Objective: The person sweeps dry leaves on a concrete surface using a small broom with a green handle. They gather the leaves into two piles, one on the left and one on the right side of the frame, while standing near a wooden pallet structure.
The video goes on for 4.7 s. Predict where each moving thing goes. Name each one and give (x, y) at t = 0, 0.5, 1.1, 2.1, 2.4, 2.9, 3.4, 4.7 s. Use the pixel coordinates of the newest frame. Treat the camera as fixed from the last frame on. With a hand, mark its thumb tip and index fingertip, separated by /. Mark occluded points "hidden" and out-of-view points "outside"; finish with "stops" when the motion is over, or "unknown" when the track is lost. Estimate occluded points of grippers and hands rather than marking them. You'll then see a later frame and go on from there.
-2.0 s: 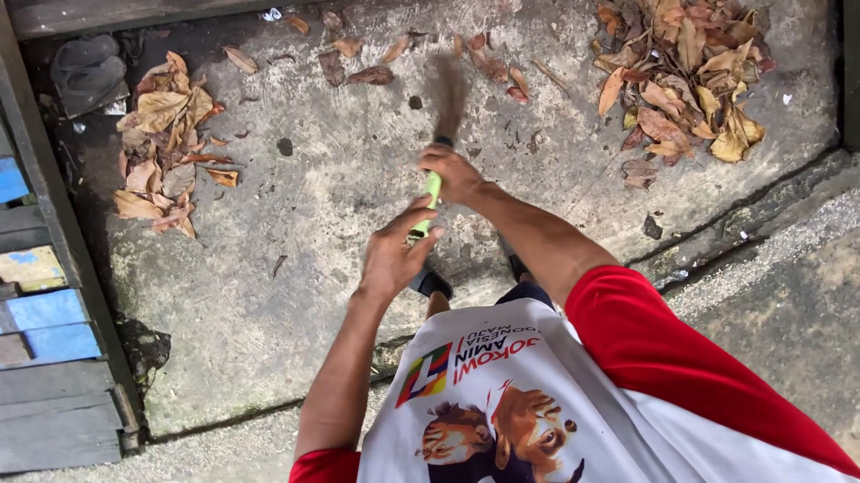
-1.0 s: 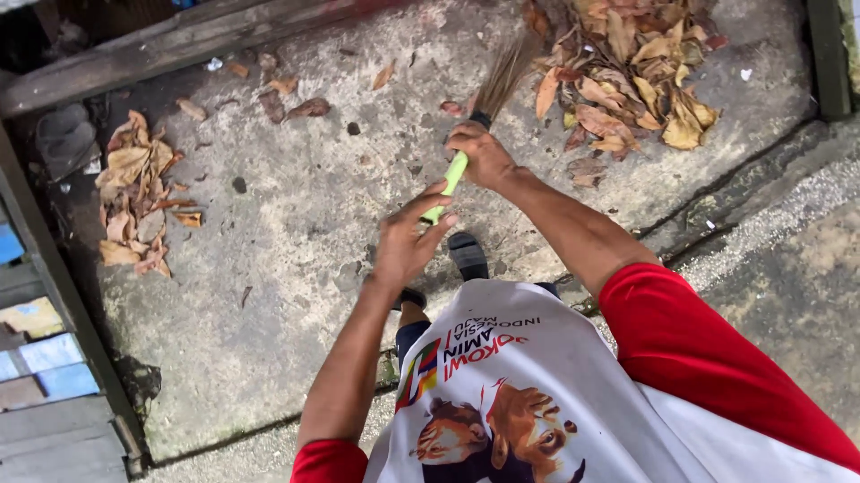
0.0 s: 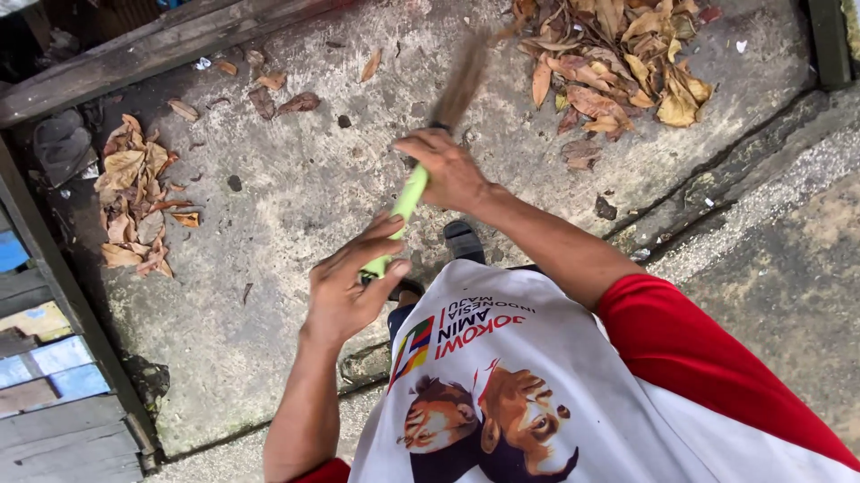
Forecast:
small broom with green handle: (431, 148) (502, 152) (382, 223) (201, 266) (147, 250) (185, 265) (272, 237) (283, 207)
dark brown dry leaf: (300, 103) (300, 103) (300, 103) (14, 296) outside outside (198, 207) (329, 166)
flat brown dry leaf: (262, 102) (262, 102) (262, 102) (262, 102) (151, 190) (191, 177) hidden hidden
small orange-brown dry leaf: (273, 81) (273, 81) (273, 81) (273, 81) (153, 167) hidden hidden hidden
left hand: (407, 263)/(404, 246) (478, 234)/(475, 226) (348, 303)/(342, 292) (148, 387)/(137, 382) (115, 372)/(107, 368) (129, 398)/(114, 394) (221, 335)/(211, 330) (234, 347)/(224, 339)
right hand: (409, 178)/(397, 147) (473, 170)/(477, 149) (388, 239)/(377, 225) (232, 273)/(230, 265) (187, 263)/(179, 256) (219, 278)/(214, 272) (297, 249)/(288, 248) (300, 223)/(284, 219)

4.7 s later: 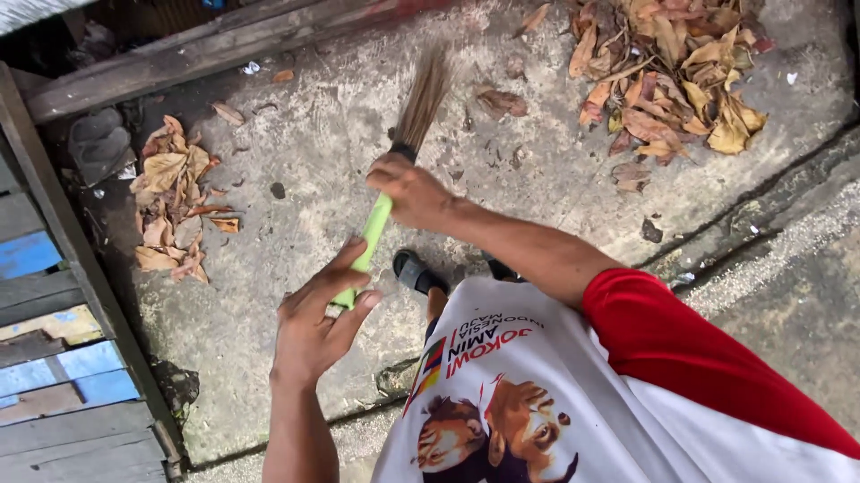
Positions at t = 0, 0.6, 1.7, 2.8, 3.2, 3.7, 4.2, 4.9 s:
small broom with green handle: (398, 164) (523, 143) (592, 127) (450, 209) (400, 240) (334, 298) (301, 326) (143, 401)
left hand: (377, 292)/(368, 283) (497, 229)/(494, 216) (587, 203)/(587, 190) (445, 282)/(437, 275) (436, 312)/(427, 308) (347, 404)/(335, 402) (290, 441)/(277, 434) outside
right hand: (385, 194)/(373, 187) (491, 172)/(480, 164) (536, 156)/(536, 154) (445, 223)/(435, 221) (402, 261)/(389, 253) (344, 300)/(331, 302) (319, 326)/(307, 328) (175, 394)/(155, 401)

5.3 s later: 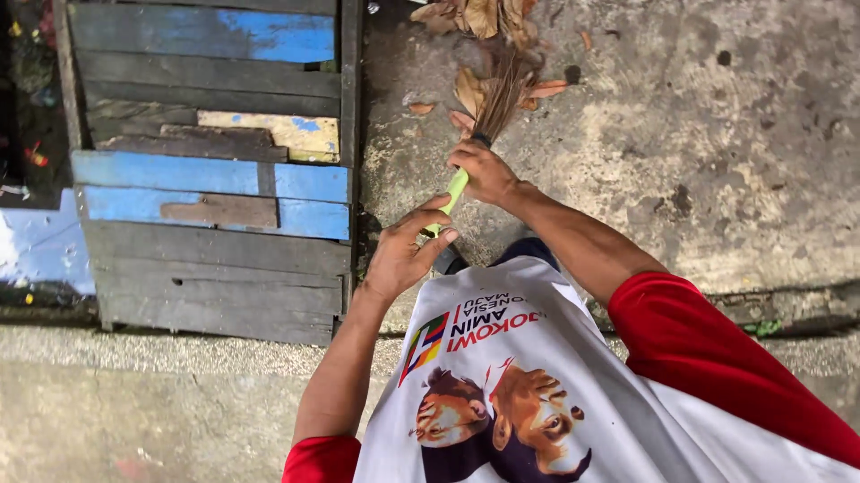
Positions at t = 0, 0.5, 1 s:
small broom with green handle: (477, 145) (407, 152) (517, 154)
small pile of dry leaves: (494, 56) (572, 55) (612, 45)
left hand: (455, 232)/(448, 222) (412, 265)/(402, 255) (504, 254)/(501, 242)
right hand: (459, 174)/(452, 169) (384, 187)/(379, 181) (486, 188)/(480, 174)

